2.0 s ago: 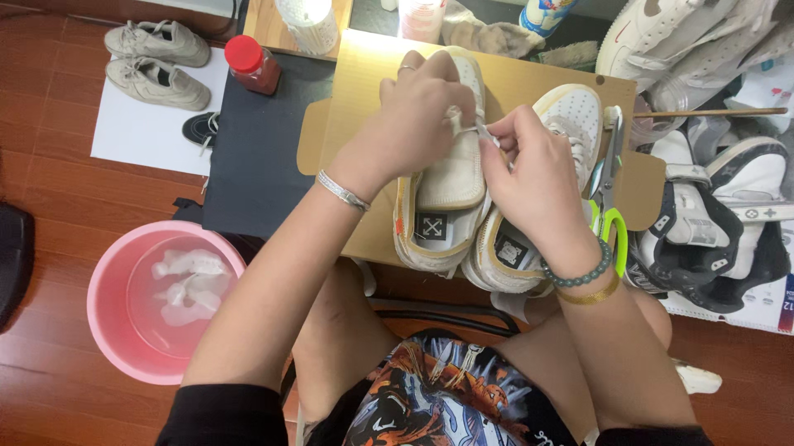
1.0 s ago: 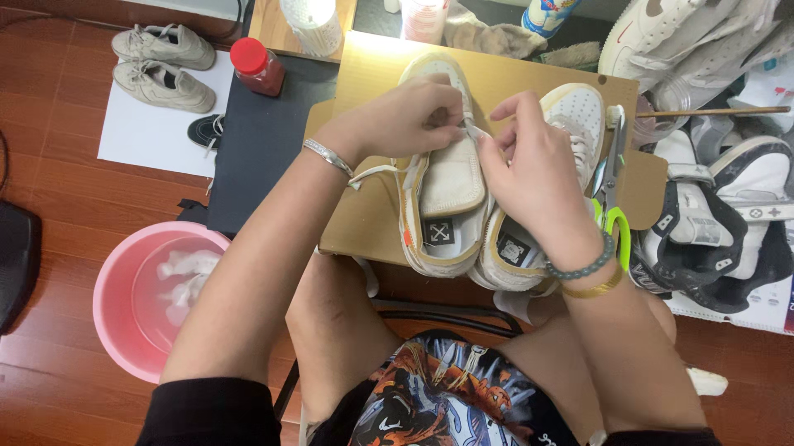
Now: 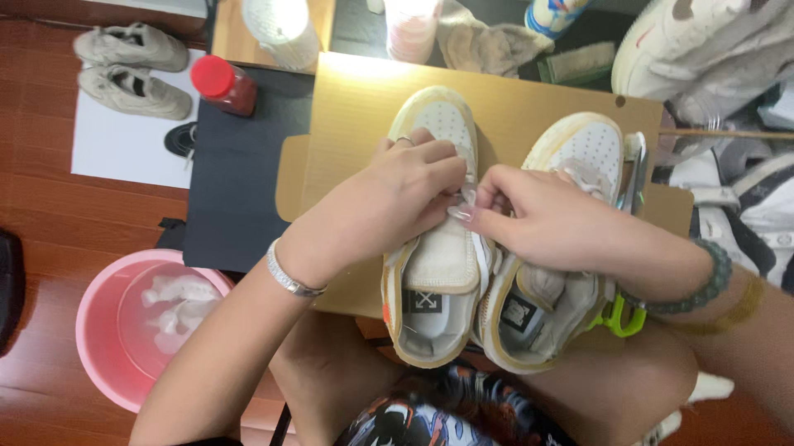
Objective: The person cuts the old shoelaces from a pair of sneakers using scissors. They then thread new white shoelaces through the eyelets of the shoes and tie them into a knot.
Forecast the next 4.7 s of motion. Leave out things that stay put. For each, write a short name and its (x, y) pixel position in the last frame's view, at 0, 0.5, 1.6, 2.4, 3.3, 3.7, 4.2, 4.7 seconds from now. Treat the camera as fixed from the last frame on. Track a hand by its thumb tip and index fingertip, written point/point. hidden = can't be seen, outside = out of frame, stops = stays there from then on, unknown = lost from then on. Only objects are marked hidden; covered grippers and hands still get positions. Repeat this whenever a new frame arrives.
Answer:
white sneaker with tan trim and orange tag: (437, 235) (430, 226) (439, 227) (437, 222) (435, 218) (440, 226) (444, 225) (441, 215)
flat white shoelace with green tips: (468, 195) (461, 189) (473, 180) (466, 162) (412, 185) (445, 168) (471, 173) (409, 179)
left hand: (446, 204)/(451, 186) (432, 215)/(437, 191) (455, 194)/(436, 175) (443, 160)/(423, 176) (299, 130)/(310, 147) (436, 199)/(394, 182) (455, 184)/(447, 177) (61, 51)/(114, 97)
right hand: (460, 208)/(489, 220) (482, 193)/(478, 187) (479, 198)/(496, 155) (467, 184)/(489, 144) (476, 182)/(500, 143) (472, 190)/(488, 149) (476, 187)/(494, 144) (478, 182)/(496, 142)

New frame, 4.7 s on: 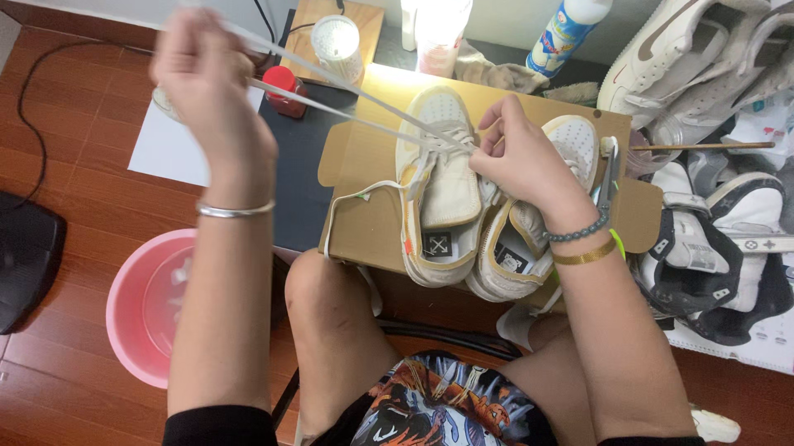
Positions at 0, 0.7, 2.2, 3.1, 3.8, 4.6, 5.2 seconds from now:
white sneaker with tan trim and orange tag: (445, 186) (451, 196) (439, 188) (444, 185) (444, 165) (444, 164) (441, 170)
flat white shoelace with green tips: (422, 134) (371, 149) (443, 149) (449, 149) (455, 144) stops
left hand: (224, 19)/(243, 50) (460, 146)/(464, 134) (433, 152)/(422, 141) (430, 170)/(419, 167) (419, 158)/(410, 158) (417, 151)/(407, 154) (420, 148)/(410, 154)
right hand: (474, 158)/(489, 128) (476, 163)/(480, 111) (460, 169)/(457, 143) (467, 175)/(479, 167) (471, 168)/(481, 180) (513, 152)/(506, 168) (529, 140)/(532, 143)

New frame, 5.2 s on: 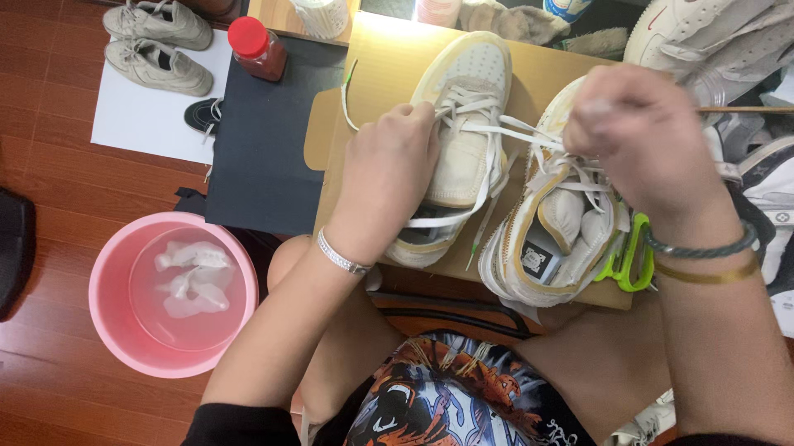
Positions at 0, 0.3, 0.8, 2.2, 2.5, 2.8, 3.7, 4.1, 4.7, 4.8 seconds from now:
flat white shoelace with green tips: (481, 124) (476, 124) (482, 129) (489, 99) (490, 115) (488, 115) (462, 111) (488, 138) stops
left hand: (428, 125)/(416, 132) (430, 126)/(419, 135) (429, 123)/(419, 133) (436, 125)/(418, 109) (429, 122)/(417, 124) (435, 122)/(429, 117) (436, 116)/(429, 131) (436, 115)/(427, 132) (426, 122)/(426, 89) (426, 122)/(424, 90)
right hand: (569, 121)/(571, 124) (492, 135)/(514, 111) (575, 110)/(602, 108) (788, 22)/(751, 27) outside/(774, 77) (616, 152)/(612, 99) (483, 131)/(501, 121) (535, 185)/(554, 184) (549, 181)/(564, 191) (554, 183)/(567, 193)

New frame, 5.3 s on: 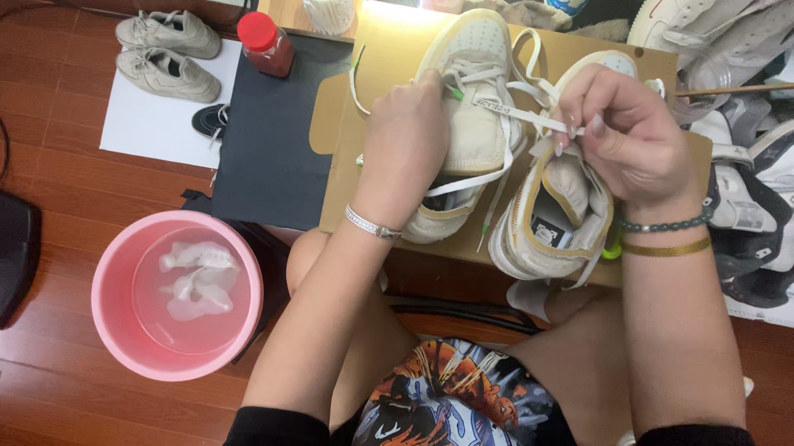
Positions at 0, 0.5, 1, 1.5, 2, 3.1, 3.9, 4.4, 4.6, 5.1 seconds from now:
white sneaker with tan trim and orange tag: (462, 129) (463, 135) (465, 142) (454, 142) (461, 147) (466, 171) (467, 163) (467, 156) (464, 157) (457, 156)
flat white shoelace with green tips: (496, 107) (501, 112) (516, 121) (472, 105) (489, 101) (492, 115) (487, 101) (474, 94) (479, 97) (451, 106)
left hand: (431, 94)/(430, 98) (430, 95)/(429, 99) (430, 101)/(429, 104) (424, 116)/(425, 112) (430, 113)/(428, 113) (471, 98)/(475, 77) (453, 92)/(455, 80) (417, 27)/outside (456, 58)/(443, 18) outside/(395, 34)
right hand: (589, 127)/(592, 140) (609, 135)/(608, 140) (628, 131)/(629, 138) (480, 110)/(499, 106) (531, 94)/(547, 108) (512, 167)/(501, 127) (496, 172)/(499, 125) (498, 169)/(496, 128) (497, 169)/(498, 130) (500, 167)/(498, 134)

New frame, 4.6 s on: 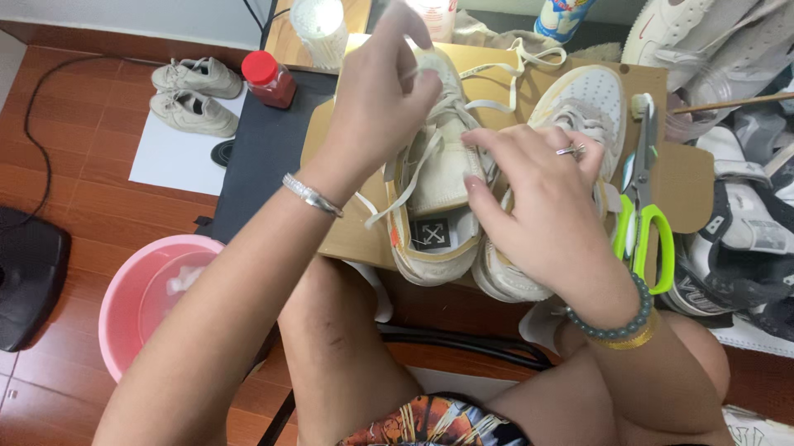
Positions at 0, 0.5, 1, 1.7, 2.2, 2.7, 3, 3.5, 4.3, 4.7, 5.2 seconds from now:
flat white shoelace with green tips: (447, 111) (410, 116) (412, 116) (434, 106) (460, 108) (417, 108) (427, 115) (453, 108) (430, 109) (416, 112) (415, 116)
left hand: (429, 78)/(412, 41) outside/(360, 54) (360, 37)/(362, 82) (422, 122)/(412, 102) (443, 137)/(434, 116) (283, 5)/outside (379, 104)/(375, 80) (412, 104)/(413, 93) (398, 101)/(392, 92) (356, 104)/(345, 103) (413, 154)/(405, 146)
right hand: (470, 183)/(469, 143) (474, 181)/(471, 148) (474, 180)/(472, 149) (469, 179)/(467, 149) (473, 189)/(472, 151) (473, 188)/(471, 157) (469, 187)/(468, 157) (487, 177)/(469, 162) (452, 208)/(453, 163) (452, 203)/(457, 161) (452, 171)/(453, 133)

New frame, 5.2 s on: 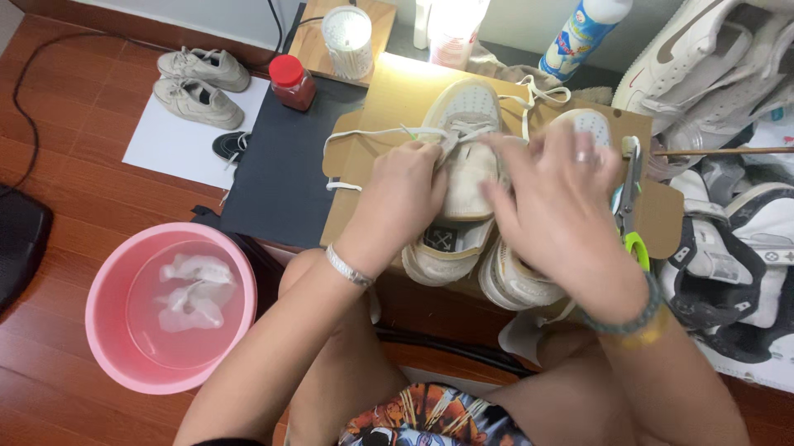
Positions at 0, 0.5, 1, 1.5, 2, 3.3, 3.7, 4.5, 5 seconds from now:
flat white shoelace with green tips: (452, 134) (451, 134) (454, 128) (455, 128) (458, 134) (469, 142) (478, 147) (493, 137) (470, 131)
left hand: (446, 167)/(439, 159) (444, 143)/(431, 145) (440, 140)/(433, 129) (439, 143)/(430, 112) (446, 139)/(439, 135) (448, 139)/(443, 128) (449, 139)/(444, 127) (444, 138)/(441, 124) (446, 140)/(442, 130)
right hand: (483, 185)/(486, 153) (471, 139)/(476, 133) (465, 137)/(491, 137) (479, 131)/(488, 151) (478, 141)/(490, 152) (490, 117)/(492, 108) (506, 113)/(517, 120) (513, 97)/(516, 91) (466, 146)/(485, 122)

